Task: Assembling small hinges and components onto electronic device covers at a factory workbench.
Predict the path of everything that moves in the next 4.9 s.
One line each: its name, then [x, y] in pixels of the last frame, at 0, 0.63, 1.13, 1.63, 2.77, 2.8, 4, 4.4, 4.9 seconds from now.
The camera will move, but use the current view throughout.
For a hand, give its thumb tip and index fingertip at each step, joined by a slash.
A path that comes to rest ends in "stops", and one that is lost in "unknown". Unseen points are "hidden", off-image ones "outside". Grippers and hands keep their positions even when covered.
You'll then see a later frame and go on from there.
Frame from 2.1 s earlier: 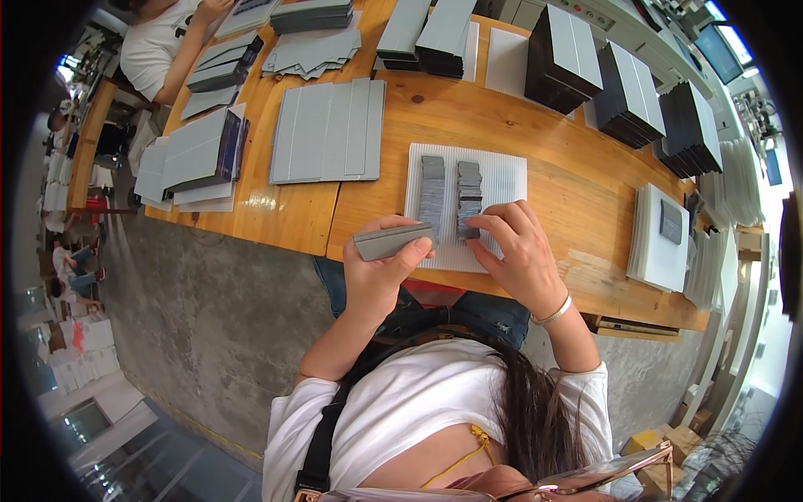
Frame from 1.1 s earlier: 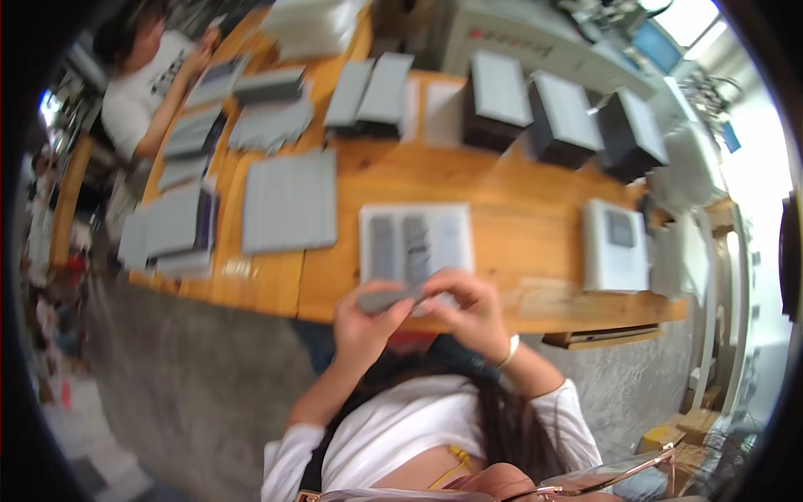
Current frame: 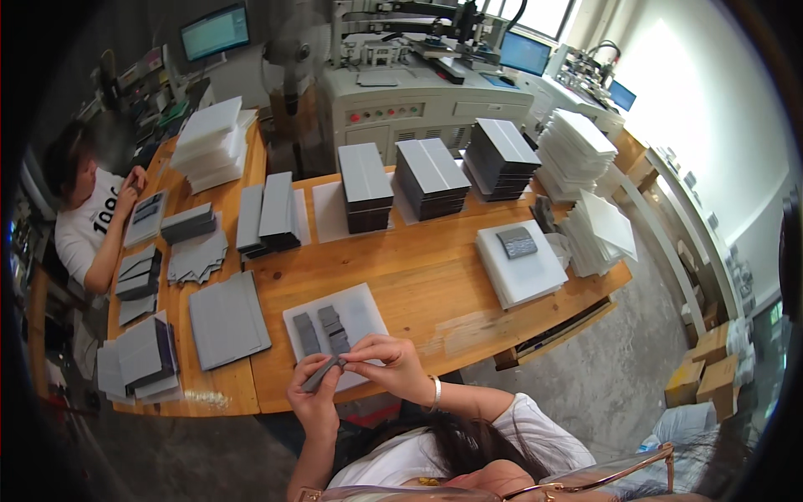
bundle of gray strips: [321, 373] [336, 371] [330, 375] [329, 376] [280, 362] [281, 362] [311, 340] [325, 329] [323, 320]
left hand: [336, 370]/[329, 365] [349, 370]/[343, 359] [346, 377]/[339, 367] [345, 374]/[336, 362] [291, 360]/[284, 348] [291, 361]/[285, 349] [321, 340]/[313, 328] [332, 327]/[328, 318] [329, 318]/[326, 309]
right hand: [352, 367]/[344, 357] [362, 369]/[357, 357] [366, 374]/[360, 360] [357, 373]/[349, 360] [365, 367]/[355, 357] [365, 367]/[356, 357] [362, 324]/[349, 293] [365, 303]/[345, 281] [356, 293]/[336, 277]

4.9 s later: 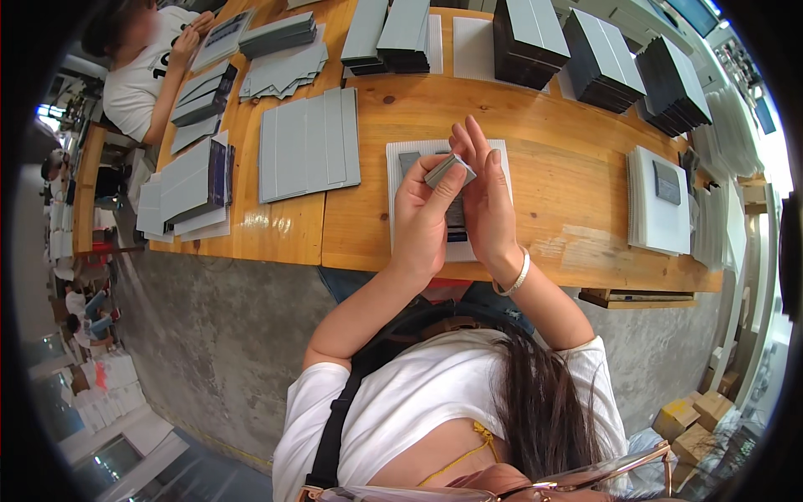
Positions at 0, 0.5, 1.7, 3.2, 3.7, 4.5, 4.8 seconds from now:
bundle of gray strips: [445, 171] [403, 185] [391, 209] [392, 206] [391, 208] [413, 202] [382, 208]
left hand: [456, 171]/[453, 157] [417, 186]/[409, 170] [408, 212]/[398, 196] [410, 212]/[402, 197] [408, 212]/[401, 200] [433, 204]/[428, 188] [401, 210]/[391, 190]
right hand: [501, 152]/[471, 122] [474, 221]/[474, 203] [471, 247]/[473, 236] [469, 246]/[468, 238] [473, 248]/[474, 242] [482, 261]/[479, 257] [466, 243]/[467, 238]

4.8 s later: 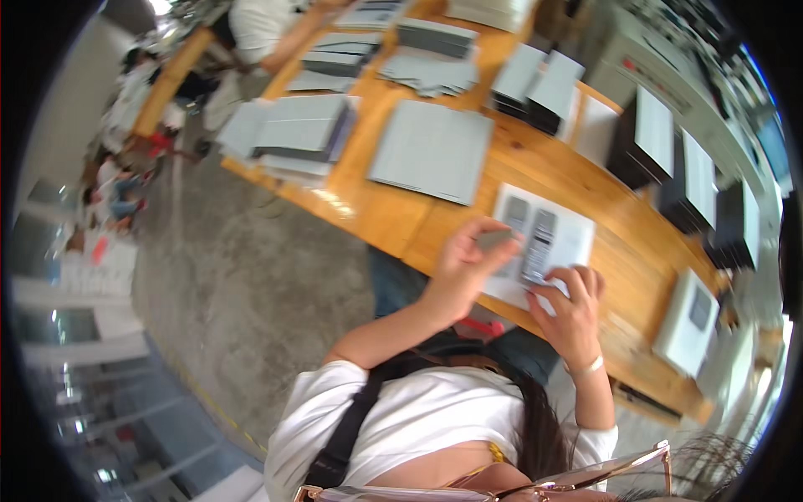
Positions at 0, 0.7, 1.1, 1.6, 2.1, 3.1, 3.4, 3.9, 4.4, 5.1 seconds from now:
bundle of gray strips: [496, 238] [510, 276] [533, 296] [545, 302] [541, 293] [542, 293] [544, 291] [549, 296] [537, 283] [532, 272]
small stack of gray chips: hidden hidden hidden hidden [573, 309] [573, 303] [572, 298] [571, 302] [587, 276] [585, 232]
left hand: [510, 248]/[509, 228] [521, 282]/[522, 268] [541, 311]/[545, 297] [544, 315]/[548, 298] [545, 305]/[548, 291] [545, 305]/[548, 290] [546, 301]/[550, 287] [546, 305]/[551, 285] [534, 295]/[538, 276] [529, 284]/[532, 264]
right hand: [539, 298]/[543, 295] [547, 300]/[560, 278] [547, 314]/[557, 295] [559, 317]/[565, 310] [561, 318]/[565, 307] [562, 315]/[563, 301] [556, 311]/[564, 295] [557, 316]/[564, 297] [579, 288]/[581, 273] [585, 242]/[590, 232]

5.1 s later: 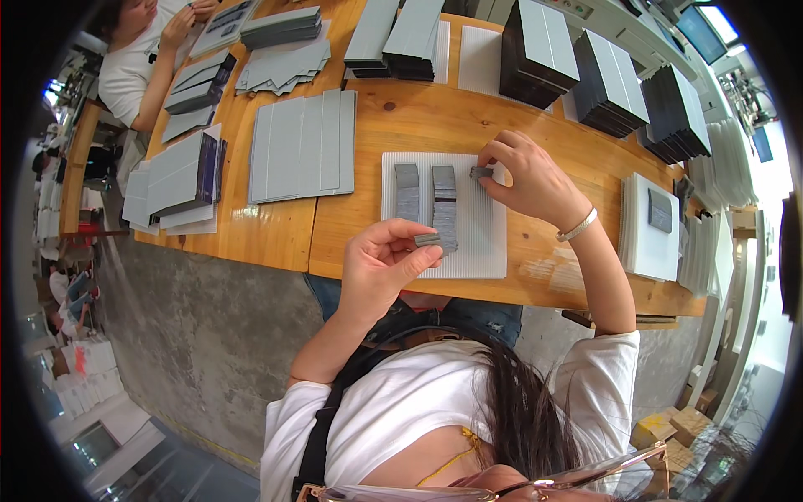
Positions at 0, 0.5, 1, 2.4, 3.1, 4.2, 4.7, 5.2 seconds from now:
bundle of gray strips: [432, 240] [436, 240] [443, 240] [451, 252] [460, 254] [441, 244] [470, 236] [486, 180]
left hand: [433, 254]/[429, 231] [439, 255]/[436, 234] [446, 253]/[441, 228] [450, 266]/[450, 245] [456, 267]/[456, 247] [446, 255]/[438, 234] [458, 259]/[454, 229] [337, 197]/[324, 169]
right hand: [491, 179]/[494, 166] [491, 178]/[491, 162] [492, 181]/[491, 154] [482, 266]/[477, 255] [474, 268]/[470, 248] [479, 221]/[481, 200] [486, 237]/[488, 225] [501, 196]/[501, 186]

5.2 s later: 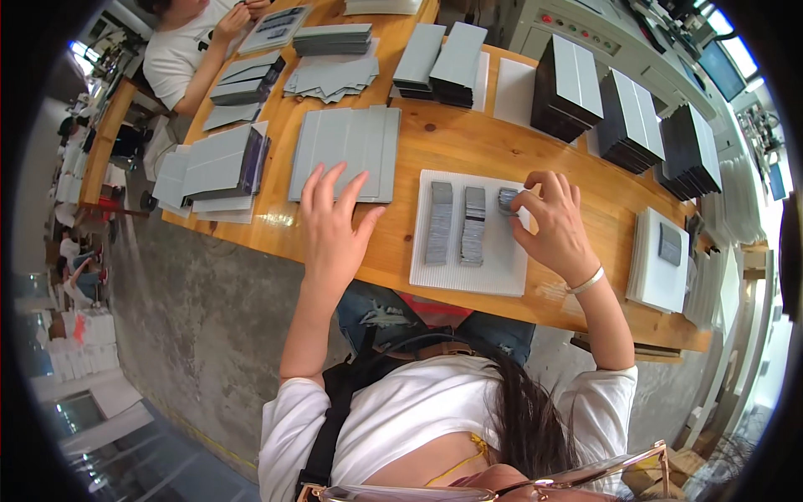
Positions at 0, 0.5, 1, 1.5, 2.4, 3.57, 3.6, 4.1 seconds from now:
long narrow gray strip: hidden hidden [387, 142] [397, 144] [390, 138] [471, 138] [480, 141] [580, 203]
left hand: [374, 206]/[366, 178] [382, 213]/[381, 193] [325, 176]/[307, 154] [370, 209]/[362, 168] [369, 212]/[356, 172] [314, 170]/[287, 151] [311, 169]/[286, 149] [306, 164]/[294, 153]
right hand: [524, 221]/[524, 211] [492, 204]/[492, 187] [381, 163]/[403, 118] [399, 161]/[413, 113] [410, 152]/[420, 144] [489, 161]/[489, 143] [503, 165]/[503, 146] [588, 223]/[591, 209]

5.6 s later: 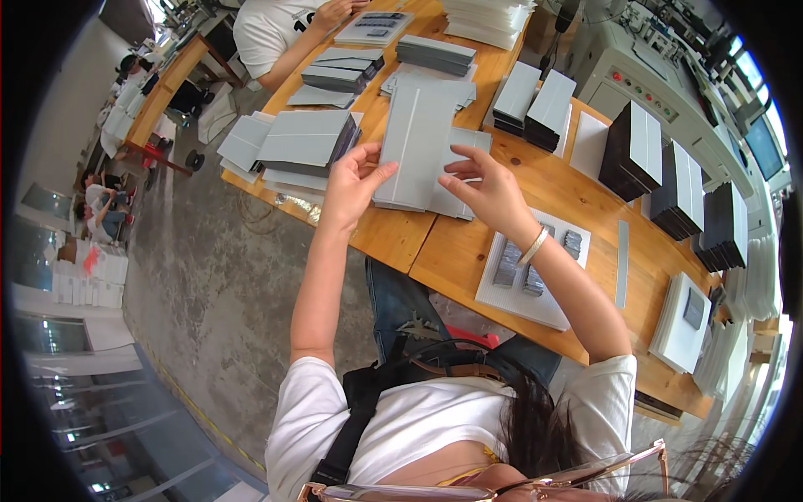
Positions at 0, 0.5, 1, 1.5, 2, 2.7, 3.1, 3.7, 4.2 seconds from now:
gray panels with white line: [415, 146] [424, 224] [420, 221] [443, 209] [594, 335] [596, 357] stops
left hand: [398, 166]/[392, 149] [419, 238]/[404, 203] [415, 237]/[405, 213] [425, 248]/[422, 235] [555, 363]/[561, 344] [568, 386]/[570, 377] stops
right hand: [448, 181]/[451, 169] [439, 238]/[448, 229] [439, 238]/[444, 230] [455, 241]/[461, 229] [558, 370]/[560, 361] [571, 390]/[569, 386] stops

